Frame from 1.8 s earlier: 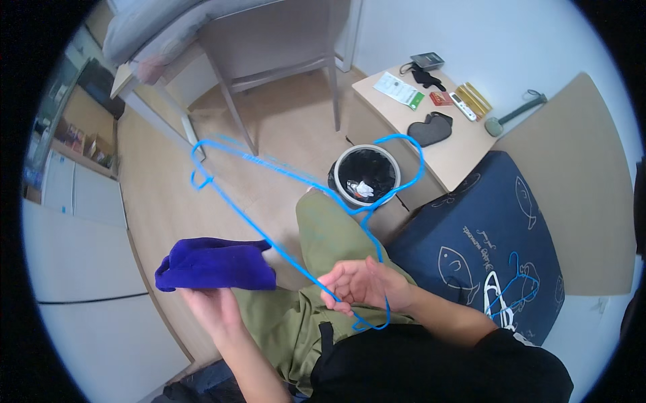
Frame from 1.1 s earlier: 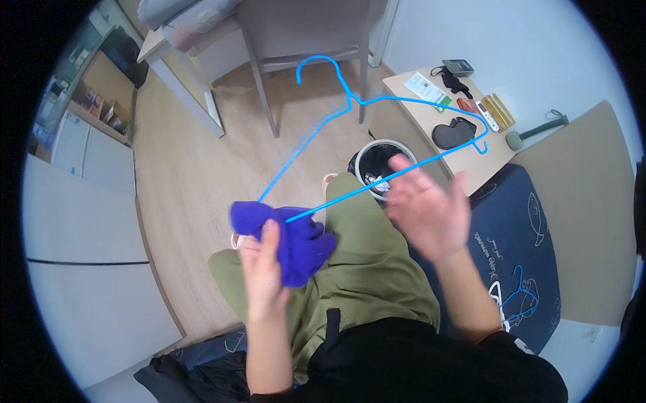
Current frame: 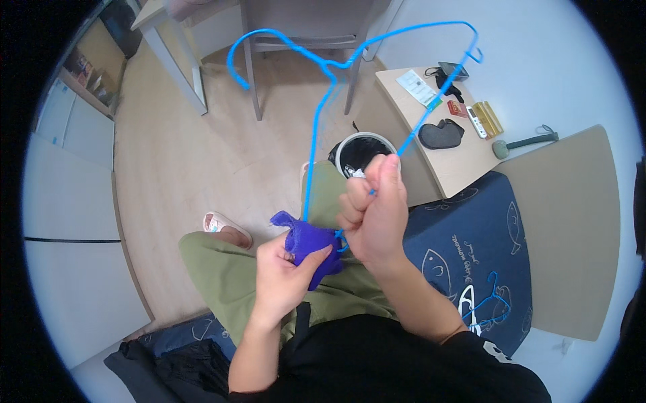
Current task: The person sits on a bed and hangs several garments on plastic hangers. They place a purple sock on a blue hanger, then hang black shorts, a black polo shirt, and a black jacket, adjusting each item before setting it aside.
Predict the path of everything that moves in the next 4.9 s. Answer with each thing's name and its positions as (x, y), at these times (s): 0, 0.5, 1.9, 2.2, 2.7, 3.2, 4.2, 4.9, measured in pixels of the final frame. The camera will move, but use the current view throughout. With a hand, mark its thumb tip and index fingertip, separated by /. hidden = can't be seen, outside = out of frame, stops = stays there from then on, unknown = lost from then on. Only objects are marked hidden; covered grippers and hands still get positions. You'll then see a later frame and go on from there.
blue plastic hanger: (368, 116) (353, 116) (328, 159) (354, 161) (339, 150) (346, 163) (322, 158) (301, 194)
purple cloth: (311, 247) (294, 239) (264, 202) (268, 197) (294, 209) (272, 194) (257, 199) (233, 207)
left hand: (327, 244)/(326, 239) (303, 234)/(305, 233) (236, 176)/(259, 173) (259, 184)/(276, 171) (287, 206)/(307, 204) (247, 173)/(275, 164) (227, 176)/(243, 167) (238, 209)/(243, 198)
right hand: (396, 152)/(375, 184) (379, 155)/(362, 192) (341, 248)/(336, 263) (344, 248)/(335, 263) (359, 213)/(346, 240) (343, 247)/(337, 265) (334, 237)/(323, 255) (325, 222)/(306, 242)

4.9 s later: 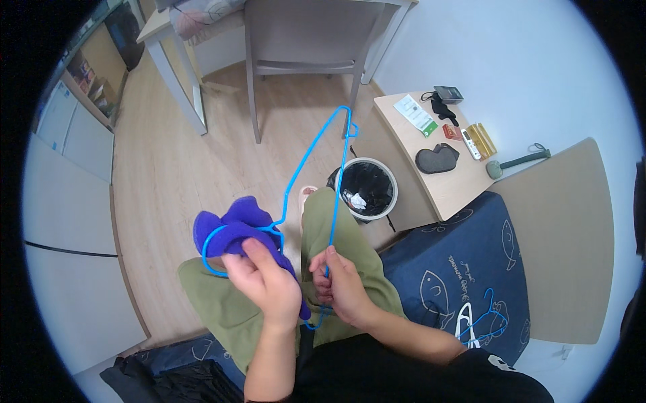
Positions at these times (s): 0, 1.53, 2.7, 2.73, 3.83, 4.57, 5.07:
blue plastic hanger: (308, 222) (340, 265) (393, 159) (388, 161) (320, 232) (296, 240) (234, 159)
purple cloth: (244, 234) (248, 256) (245, 271) (245, 269) (244, 281) (220, 270) (200, 199)
left hand: (249, 236)/(254, 226) (199, 220)/(210, 220) (212, 258)/(221, 257) (210, 256)/(220, 253) (248, 276)/(250, 287) (189, 266)/(208, 249) (210, 185)/(219, 191)
right hand: (329, 248)/(311, 267) (329, 260)/(301, 254) (408, 181)/(382, 203) (410, 179)/(384, 204) (359, 238)/(380, 266) (323, 254)/(332, 288) (254, 175)/(266, 204)

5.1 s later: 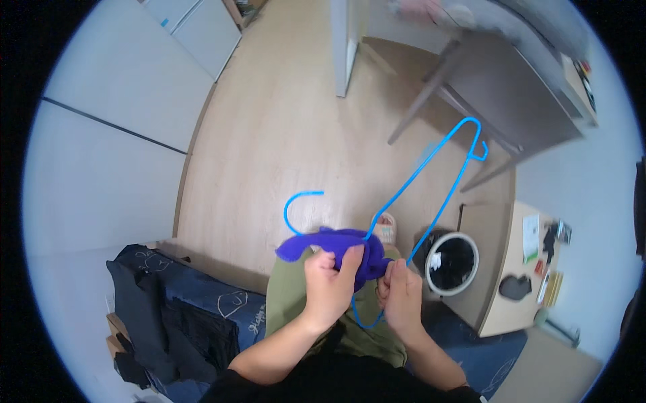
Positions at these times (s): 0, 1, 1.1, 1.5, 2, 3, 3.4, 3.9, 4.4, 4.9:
blue plastic hanger: (394, 227) (217, 372) (176, 385) outside outside outside outside outside hidden outside

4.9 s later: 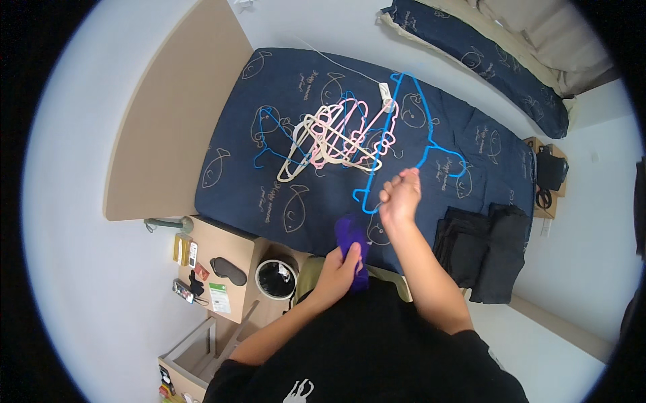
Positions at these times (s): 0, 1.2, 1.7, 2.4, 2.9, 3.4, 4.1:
blue plastic hanger: (406, 144) (330, 136) stops
purple cloth: (352, 245) (264, 240) (226, 254) stops
left hand: (359, 244)/(360, 261) (272, 242)/(266, 234) (231, 252)/(232, 264) (313, 243)/(306, 253) (372, 268)/(362, 272) (442, 254)/(426, 242) (441, 264)/(426, 251)
right hand: (413, 168)/(402, 175) (279, 219)/(264, 217) (342, 246)/(345, 254) (450, 318)/(476, 311) (529, 339)/(528, 344) (465, 264)/(477, 262) (472, 274)/(473, 267)

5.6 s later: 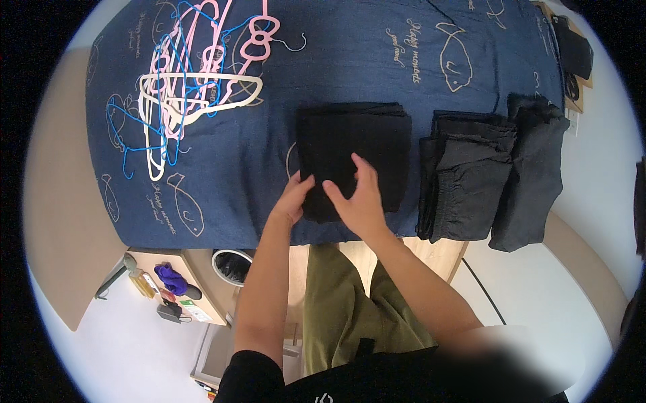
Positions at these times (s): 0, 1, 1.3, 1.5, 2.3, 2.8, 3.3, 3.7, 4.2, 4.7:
black trousers: (355, 159) (358, 164) (335, 172) (316, 168) (315, 165) (317, 163) (315, 172) (224, 188) (230, 190) (243, 186)
left hand: (316, 173)/(320, 167) (331, 172)/(328, 166) (223, 196)/(220, 187) (224, 189)/(221, 180) (409, 175)/(375, 146) (378, 165)/(363, 146) (231, 221)/(220, 197) (103, 250)/(103, 237) (135, 213)/(124, 208) (198, 192)/(181, 176)
right hand: (330, 184)/(358, 155) (395, 167)/(399, 161) (449, 176)/(447, 161) (409, 160)/(409, 150) (411, 157)/(398, 155) (386, 160)/(385, 155) (418, 161)/(420, 152) (465, 160)/(480, 153) (438, 152)/(449, 147) (290, 176)/(283, 149)

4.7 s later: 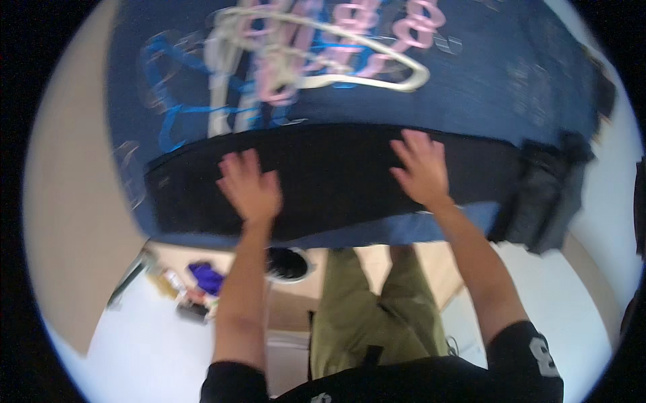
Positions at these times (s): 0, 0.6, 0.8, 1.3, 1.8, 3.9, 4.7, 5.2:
blue plastic hanger: (264, 65) (264, 65) (264, 65) (264, 65) (264, 65) (477, 141) (487, 195) (489, 186)
black trousers: (333, 176) (333, 176) (333, 176) (333, 176) (333, 176) (333, 176) (384, 161) (359, 159)
left hand: (267, 174)/(246, 152) (258, 169)/(237, 148) (264, 172)/(242, 149) (179, 187)/(161, 180) (205, 186)/(179, 177) (421, 243)/(432, 215) (490, 156)/(488, 142) (467, 143)/(477, 135)
right hand: (395, 169)/(395, 140) (491, 151)/(503, 138) (504, 146)/(515, 140) (309, 178)/(296, 162) (202, 200)/(183, 176) (448, 212)/(452, 172) (478, 243)/(498, 222) (485, 234)/(504, 211)

